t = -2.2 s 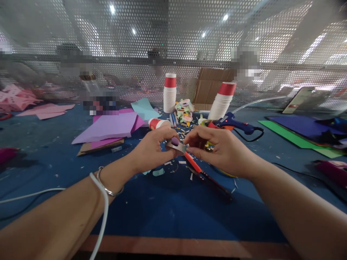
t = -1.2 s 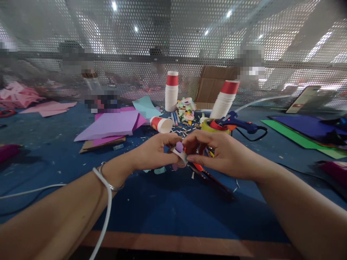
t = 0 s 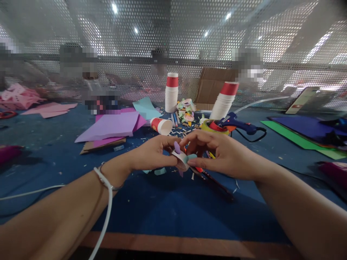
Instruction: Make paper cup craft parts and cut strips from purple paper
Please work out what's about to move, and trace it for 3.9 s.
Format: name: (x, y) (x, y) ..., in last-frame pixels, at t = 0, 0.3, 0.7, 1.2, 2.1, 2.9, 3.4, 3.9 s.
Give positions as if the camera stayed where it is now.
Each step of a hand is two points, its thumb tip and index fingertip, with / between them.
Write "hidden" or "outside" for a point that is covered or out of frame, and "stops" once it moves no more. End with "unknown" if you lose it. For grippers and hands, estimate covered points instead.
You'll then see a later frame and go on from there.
paper cup base with paper petals: (181, 160) (181, 160) (181, 160) (180, 157) (181, 147) (179, 138) stops
blue hot glue gun: (236, 123) (236, 123) (236, 123) (236, 123) (236, 123) (232, 122) (232, 123) (241, 105)
left hand: (184, 167)/(185, 162) (185, 167)/(184, 162) (185, 169)/(182, 164) (184, 165)/(182, 160) (184, 150)/(175, 144) (181, 142)/(168, 139) stops
right hand: (186, 162)/(180, 149) (187, 162)/(181, 150) (188, 162)/(182, 150) (187, 160)/(181, 147) (187, 152)/(188, 148) (224, 127)/(235, 121) (227, 129)/(234, 122) (236, 116)/(248, 106)

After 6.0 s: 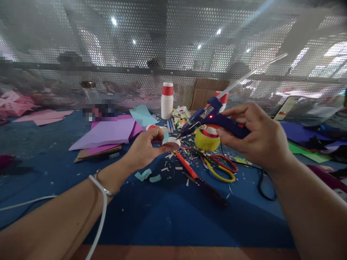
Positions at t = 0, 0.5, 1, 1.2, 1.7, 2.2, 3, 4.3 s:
paper cup base with paper petals: (172, 144) (172, 144) (172, 144) (172, 144) (173, 139) (174, 143) (173, 141) (162, 129)
blue hot glue gun: (214, 117) (213, 116) (214, 116) (214, 116) (219, 113) (228, 117) (231, 120) (223, 127)
left hand: (177, 147)/(160, 144) (177, 147)/(163, 145) (177, 147)/(161, 145) (176, 147)/(160, 145) (176, 143)/(162, 142) (178, 147)/(168, 145) (176, 146)/(168, 143) (166, 131)/(160, 132)
right hand: (217, 131)/(222, 116) (217, 131)/(221, 116) (217, 131)/(222, 116) (217, 131)/(222, 117) (220, 127)/(227, 113) (227, 125)/(237, 118) (230, 126)/(238, 120) (155, 181)/(152, 177)

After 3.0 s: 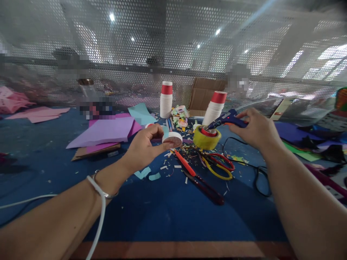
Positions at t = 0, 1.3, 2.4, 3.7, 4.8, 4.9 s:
paper cup base with paper petals: (173, 139) (162, 127) (162, 129) (173, 145) stops
blue hot glue gun: (229, 119) (221, 127) stops
light blue paper petal: (155, 176) (152, 177) (157, 176) (181, 136) stops
left hand: (175, 144)/(168, 141) (166, 130)/(160, 130) (167, 132)/(160, 132) (171, 149)/(171, 147) stops
right hand: (228, 126)/(236, 119) (154, 179)/(151, 175) (161, 172)/(156, 175) (182, 138)/(184, 141) (179, 142)/(181, 144) (179, 142)/(181, 144)

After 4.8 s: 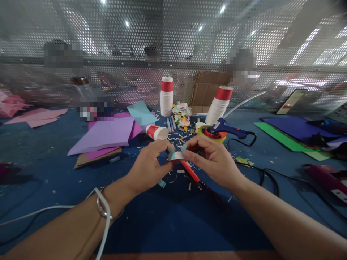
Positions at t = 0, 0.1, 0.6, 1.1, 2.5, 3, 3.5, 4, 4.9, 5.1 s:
paper cup base with paper petals: (177, 156) (177, 156) (178, 156) (175, 153) (170, 147) (173, 151) (175, 160) (173, 166) (174, 157) (176, 159)
left hand: (175, 159)/(174, 159) (175, 159)/(174, 158) (178, 159)/(174, 159) (180, 157)/(171, 155) (178, 149)/(172, 142) (181, 153)/(177, 145) (182, 166)/(176, 157) (182, 161)/(165, 140) (179, 155)/(166, 135) (181, 158)/(168, 137)
right hand: (183, 153)/(184, 153) (183, 153)/(184, 153) (187, 146)/(185, 145) (188, 152)/(182, 149) (192, 144)/(190, 143) (189, 152)/(182, 142) (187, 158)/(174, 149) (187, 161)/(177, 151) (186, 156)/(181, 144) (191, 149)/(186, 147)

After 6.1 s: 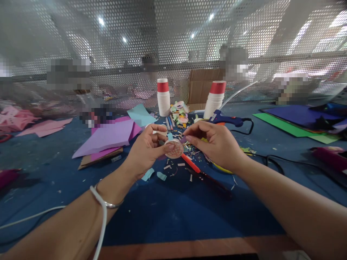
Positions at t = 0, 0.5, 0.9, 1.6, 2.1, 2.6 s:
paper cup base with paper petals: (173, 149) (173, 150) (174, 144) (169, 137) stops
left hand: (178, 145)/(165, 131) (178, 146)/(166, 133) (177, 141)/(165, 131) (175, 139)/(169, 133) (172, 135)/(170, 134) (173, 137)/(169, 135)
right hand: (186, 138)/(185, 137) (185, 139)/(185, 139) (188, 133)/(187, 132) (176, 147)/(183, 156) stops

